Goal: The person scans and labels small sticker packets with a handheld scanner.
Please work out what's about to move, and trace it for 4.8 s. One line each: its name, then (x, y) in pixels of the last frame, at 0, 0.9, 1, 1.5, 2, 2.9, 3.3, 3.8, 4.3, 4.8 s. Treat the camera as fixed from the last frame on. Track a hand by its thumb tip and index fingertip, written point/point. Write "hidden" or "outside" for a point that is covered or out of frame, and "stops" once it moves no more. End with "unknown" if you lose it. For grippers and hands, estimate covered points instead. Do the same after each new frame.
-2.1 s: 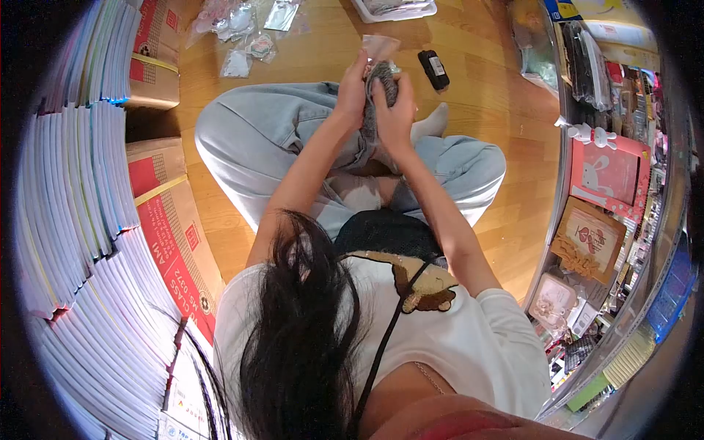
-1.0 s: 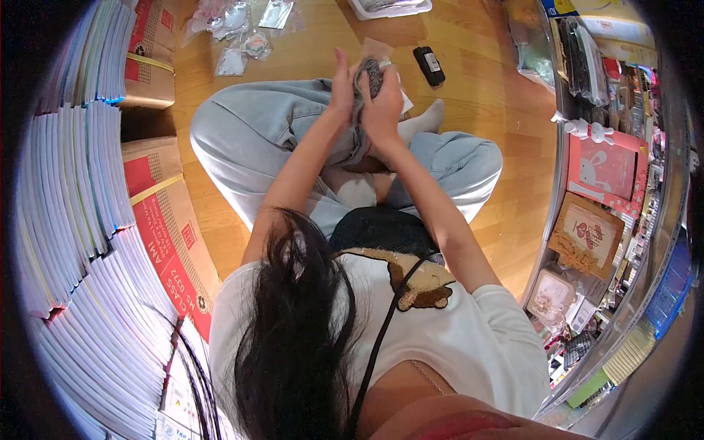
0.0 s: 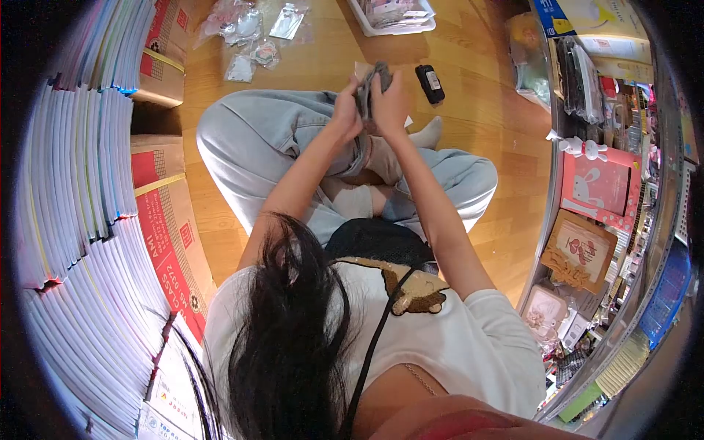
gray cleaning cloth: (374, 86) (379, 71) (380, 72) (390, 68) (388, 65) (402, 125) (400, 130) (379, 93) (387, 78) (381, 75)
clear sticker packet with white backing: (362, 79) (371, 99) (369, 99) (376, 91) (376, 94) (373, 87) (389, 101) (370, 96) (371, 88) (370, 90)
left hand: (352, 74)/(379, 75) (358, 74)/(389, 77) (352, 69)/(381, 68) (359, 71)/(384, 70) (365, 69)/(391, 71) (402, 101)/(398, 69) (384, 78)/(396, 82) (360, 74)/(389, 78) (357, 71)/(391, 75) (345, 71)/(379, 69)
right hand: (373, 78)/(387, 77) (376, 63)/(392, 60) (375, 65)/(392, 64) (379, 65)/(395, 60) (379, 61)/(395, 57) (403, 82)/(383, 86) (407, 90)/(394, 90) (378, 82)/(392, 78) (388, 69)/(398, 68) (374, 68)/(382, 64)

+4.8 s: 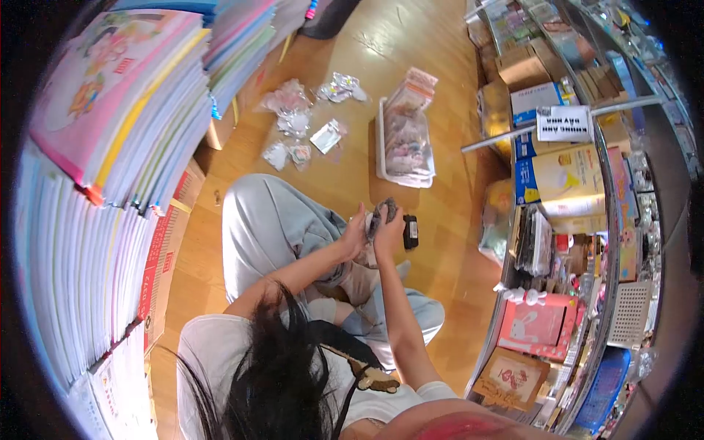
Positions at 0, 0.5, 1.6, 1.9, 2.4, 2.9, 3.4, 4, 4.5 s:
gray cleaning cloth: (382, 216) (378, 211) (381, 216) (369, 227) (368, 237) (391, 269) (389, 267) (391, 265) (386, 280)
clear packet of pink stickers: hidden hidden hidden hidden hidden (306, 101) (299, 97) (325, 112) (414, 269)
left hand: (359, 203)/(382, 210) (357, 198)/(386, 208) (364, 200)/(383, 204) (363, 202)/(383, 208) (362, 200)/(381, 204) (378, 241)/(386, 223) (302, 105)/(302, 91) (328, 127)/(322, 103) (389, 259)/(411, 267)
right hand: (380, 208)/(386, 207) (376, 209)/(385, 201) (383, 219)/(393, 206) (366, 232)/(374, 219) (373, 247)/(375, 228) (397, 272)/(404, 263) (393, 271)/(399, 261) (394, 270)/(402, 260) (416, 265)/(392, 253)

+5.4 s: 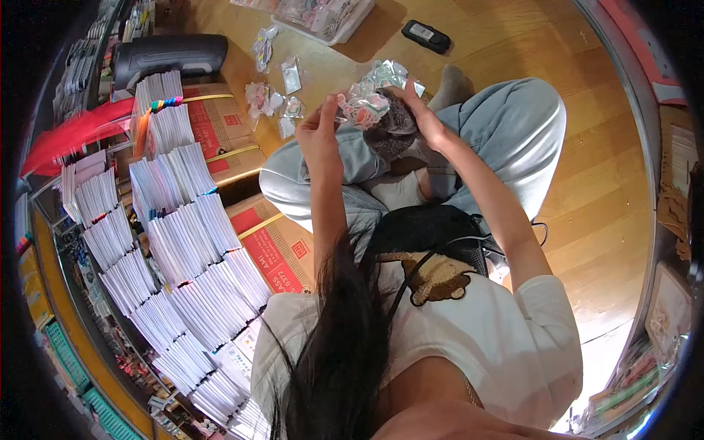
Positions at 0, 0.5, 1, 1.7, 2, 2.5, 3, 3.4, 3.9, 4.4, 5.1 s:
gray cleaning cloth: (392, 130) (381, 135) (357, 118) (422, 100) (397, 76) (405, 67) (408, 77) (422, 90) (420, 88) (420, 95) (399, 71)
clear packet of pink stickers: (364, 107) (378, 100) (411, 86) (412, 91) (412, 93) hidden hidden hidden (427, 99) (420, 98) (411, 97)
left hand: (329, 98)/(340, 95) (353, 104)/(349, 87) (347, 116)/(344, 101) (419, 95)/(418, 77) (395, 56)/(382, 46) (417, 65)/(405, 49) (404, 64)/(395, 49) (425, 85)/(419, 68) (422, 85)/(414, 64) (423, 92)/(418, 72) (394, 57)/(385, 40)
right hand: (411, 80)/(381, 89) (394, 94)/(386, 94) (414, 79)/(396, 77) (438, 78)/(405, 75) (420, 84)/(393, 81) (430, 79)/(399, 74) (433, 79)/(402, 72) (439, 80)/(407, 75) (434, 82)/(410, 75) (441, 81)/(410, 74) (432, 81)/(395, 79)

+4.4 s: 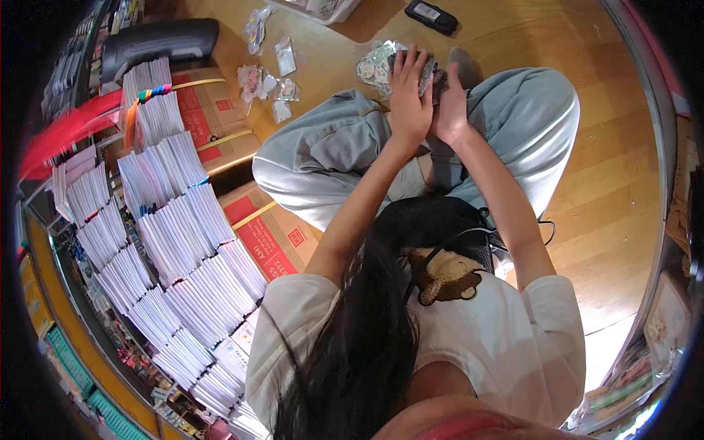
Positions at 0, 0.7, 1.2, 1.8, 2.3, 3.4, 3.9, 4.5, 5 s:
gray cleaning cloth: (427, 79) (403, 52) (395, 55) (384, 103) (390, 106) (407, 49) (422, 54) (414, 45) (420, 68)
clear packet of pink stickers: (426, 83) (417, 80) (409, 79) (385, 69) (401, 66) (416, 77) (425, 76) (426, 74) (429, 81)
left hand: (430, 76)/(425, 54) (399, 37)/(389, 18) (391, 47)/(380, 34) (373, 74)/(381, 79) (362, 74)/(374, 80) (396, 37)/(395, 21) (413, 38)/(410, 20) (406, 35)/(400, 21) (413, 67)/(420, 39)
right hand: (449, 64)/(415, 56) (440, 64)/(399, 61) (418, 67)/(390, 66) (400, 94)/(376, 67) (411, 69)/(402, 71) (428, 64)/(397, 57) (438, 57)/(403, 52) (443, 62)/(408, 53) (436, 64)/(407, 62)

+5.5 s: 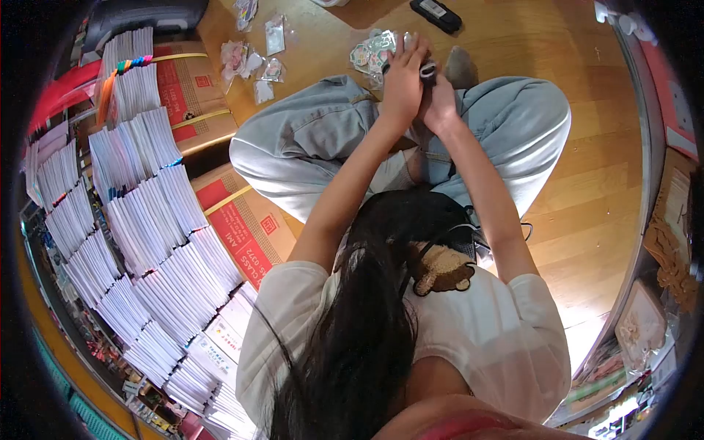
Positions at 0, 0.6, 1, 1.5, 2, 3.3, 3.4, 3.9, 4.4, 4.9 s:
gray cleaning cloth: (420, 73) (266, 82) (281, 101) (397, 103) (398, 103) (317, 87) (317, 90) (307, 83) (306, 76) (321, 70)
clear packet of pink stickers: (404, 71) (377, 66) (354, 76) (382, 64) stops
small white sticker packet: (263, 92) (263, 92) (263, 92) (257, 89) (274, 75) (303, 92) hidden hidden hidden hidden
left hand: (417, 67)/(428, 45) (256, 83)/(255, 61) (258, 89)/(273, 74) (276, 74)/(267, 74) (284, 81)/(282, 77) (285, 77)/(313, 52) (289, 77)/(318, 54) (294, 78)/(318, 57) (298, 75)/(321, 58) (307, 74)/(336, 62)
right hand: (437, 63)/(410, 55) (373, 68)/(372, 41) (343, 91)/(342, 67) (391, 82)/(394, 74) (391, 89)/(403, 77) (314, 96)/(314, 81) (309, 87)/(313, 75) (293, 83)/(305, 68) (292, 71)/(304, 62) (308, 62)/(318, 53)

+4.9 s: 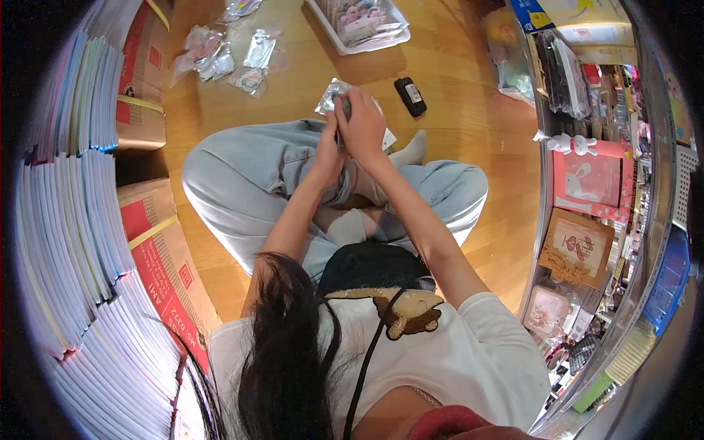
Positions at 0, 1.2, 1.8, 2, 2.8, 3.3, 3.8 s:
gray cleaning cloth: (344, 114) (348, 121) (336, 131) (341, 127) (346, 119) (336, 129) (381, 98)
small white sticker packet: hidden hidden hidden hidden (336, 125) (327, 122) (343, 111)
left hand: (327, 111)/(353, 112) (331, 112)/(349, 110) (320, 111)/(337, 108) (326, 108)/(346, 108) (326, 110)/(347, 109) (315, 106)/(349, 103) (323, 102)/(343, 104)
right hand: (338, 101)/(348, 96) (354, 110)/(358, 113) (335, 124)/(342, 118) (338, 114)/(345, 105) (345, 106)/(348, 100) (329, 120)/(332, 111) (377, 87)/(381, 85)

